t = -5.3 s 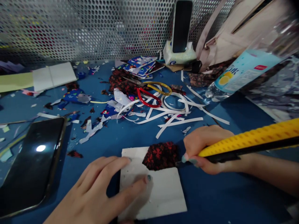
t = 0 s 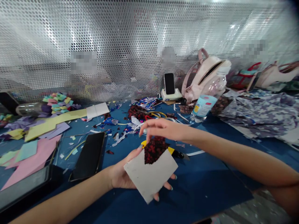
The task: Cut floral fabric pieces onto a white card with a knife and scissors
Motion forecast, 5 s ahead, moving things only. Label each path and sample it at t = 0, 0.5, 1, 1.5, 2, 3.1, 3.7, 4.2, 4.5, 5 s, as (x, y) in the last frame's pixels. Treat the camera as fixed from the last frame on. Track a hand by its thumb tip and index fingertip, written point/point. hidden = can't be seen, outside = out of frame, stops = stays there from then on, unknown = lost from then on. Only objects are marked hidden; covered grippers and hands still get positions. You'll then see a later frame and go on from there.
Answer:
white card with red-black floral fabric: (150, 170) (139, 155) (139, 154) (135, 149) (138, 168) (139, 171) (141, 170) (140, 171) (141, 167) (140, 173)
scissors with red and yellow handles: (153, 116) (153, 116) (150, 116) (171, 113) (182, 152) (171, 152) (174, 154) (169, 157) (171, 152) (171, 156)
left hand: (143, 144)/(174, 165) (126, 133)/(159, 146) (128, 134)/(159, 146) (121, 139)/(151, 137) (113, 169)/(165, 150) (111, 171)/(164, 155) (112, 171)/(166, 155) (111, 174)/(166, 159) (118, 171)/(163, 156) (113, 181)/(166, 156)
right hand: (146, 133)/(142, 134) (166, 117)/(165, 116) (153, 118)/(153, 114) (168, 117)/(167, 117) (174, 157)/(178, 140) (166, 156)/(174, 143) (170, 155)/(177, 141) (166, 161)/(177, 144) (168, 156)/(173, 139) (169, 157)/(174, 141)

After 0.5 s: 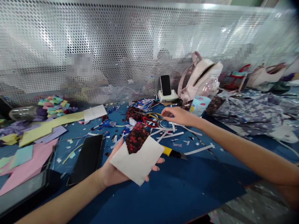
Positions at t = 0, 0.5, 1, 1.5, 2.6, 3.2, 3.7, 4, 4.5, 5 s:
white card with red-black floral fabric: (137, 156) (137, 155) (133, 150) (137, 168) (138, 171) (140, 170) (139, 172) (140, 167) (139, 173) (139, 171)
scissors with red and yellow handles: (149, 118) (148, 117) (166, 115) (176, 150) (166, 150) (169, 151) (164, 154) (166, 150) (166, 153) (164, 156)
left hand: (125, 135)/(157, 147) (127, 136)/(157, 146) (120, 141)/(150, 137) (113, 170)/(162, 150) (111, 172)/(162, 155) (112, 172)/(164, 154) (111, 174)/(164, 158) (117, 172)/(161, 156) (113, 181)/(164, 156) (113, 176)/(162, 152)
right hand: (164, 118)/(162, 117) (151, 119)/(151, 115) (165, 118)/(165, 118) (171, 156)/(175, 140) (164, 156)/(171, 143) (168, 154)/(174, 141) (164, 161)/(174, 144) (166, 156)/(171, 139) (167, 157)/(171, 141) (165, 159)/(173, 143)

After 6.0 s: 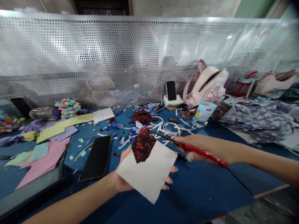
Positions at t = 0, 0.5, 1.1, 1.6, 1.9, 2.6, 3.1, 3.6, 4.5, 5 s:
white card with red-black floral fabric: (147, 167) (153, 174) (152, 173) (151, 172) (151, 172) (151, 172) (152, 175) (152, 174) (150, 176) (151, 174)
scissors with red and yellow handles: (184, 146) (181, 148) (179, 150) (177, 147) (179, 148) (177, 150) (178, 151) (176, 151) (177, 145) (187, 123)
left hand: (138, 144)/(173, 158) (145, 150)/(179, 164) (144, 149)/(178, 162) (143, 151)/(177, 159) (144, 153)/(177, 162) (143, 150)/(177, 161) (144, 153)/(177, 163) (143, 153)/(177, 163) (141, 149)/(178, 171) (144, 143)/(175, 169)
right hand: (183, 157)/(174, 149) (176, 163)/(176, 151) (173, 162)/(174, 151) (172, 161)/(173, 147) (172, 163)/(177, 149) (171, 159)/(175, 152) (171, 165)/(177, 150) (171, 163)/(175, 153) (171, 158)/(179, 149) (175, 134)/(181, 136)

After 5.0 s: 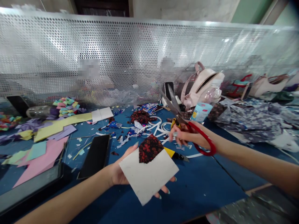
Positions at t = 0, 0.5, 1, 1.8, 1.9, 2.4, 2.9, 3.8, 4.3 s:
white card with red-black floral fabric: (149, 171) (149, 157) (153, 157) (150, 159) (151, 159) (153, 164) stops
scissors with red and yellow handles: (184, 122) (179, 122) (175, 121) (201, 135) (204, 136) (195, 143) (195, 143) stops
left hand: (143, 142)/(172, 167) (132, 134)/(159, 146) (140, 143)/(159, 148) (136, 142)/(157, 153) (137, 142)/(158, 154) (138, 145)/(160, 157) (139, 146)/(161, 160) (138, 142)/(160, 155) (139, 143)/(161, 156)

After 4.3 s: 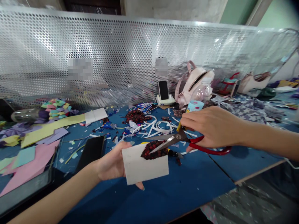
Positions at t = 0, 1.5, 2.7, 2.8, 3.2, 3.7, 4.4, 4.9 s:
white card with red-black floral fabric: (146, 162) (146, 164) (147, 165) (147, 165) (146, 161) (148, 162) (145, 156) (144, 154)
scissors with red and yellow handles: (185, 138) (180, 137) (176, 138) (176, 138) (188, 128) (154, 132) (150, 123) (154, 120)
left hand: (132, 143)/(154, 154) (133, 143)/(155, 155) (133, 142)/(153, 158) (133, 142)/(153, 158) (132, 139)/(153, 153) (132, 139)/(153, 151) (132, 138)/(151, 148) (131, 136)/(150, 144)
right hand: (184, 148)/(186, 128) (181, 146)/(182, 128) (179, 143)/(184, 130) (178, 144)/(183, 130) (174, 132)/(181, 130) (149, 149)/(152, 135) (142, 132)/(149, 126) (147, 129)/(152, 123)

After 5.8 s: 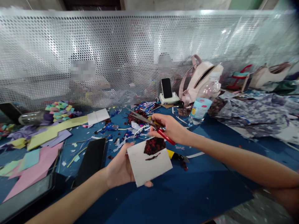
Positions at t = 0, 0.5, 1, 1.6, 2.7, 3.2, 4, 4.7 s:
white card with red-black floral fabric: (149, 161) (140, 153) (139, 151) (140, 148) (138, 150) (139, 150) (140, 148) (140, 148)
scissors with red and yellow handles: (155, 126) (150, 138) (149, 136) (158, 122) stops
thin floral fabric scrap: (153, 157) (153, 157) (153, 157) (153, 157) (141, 146) (142, 145) hidden hidden
left hand: (136, 142)/(154, 149) (129, 137)/(145, 137) (128, 137)/(143, 136) (123, 136)/(140, 136) (126, 137)/(142, 140) (125, 137)/(140, 139) stops
right hand: (148, 135)/(155, 128) (153, 139)/(152, 136) (153, 137)/(152, 134) (158, 124)/(157, 120) (142, 147)/(141, 144) (143, 143)/(144, 144) (153, 123)/(154, 123) (152, 136)/(151, 137)

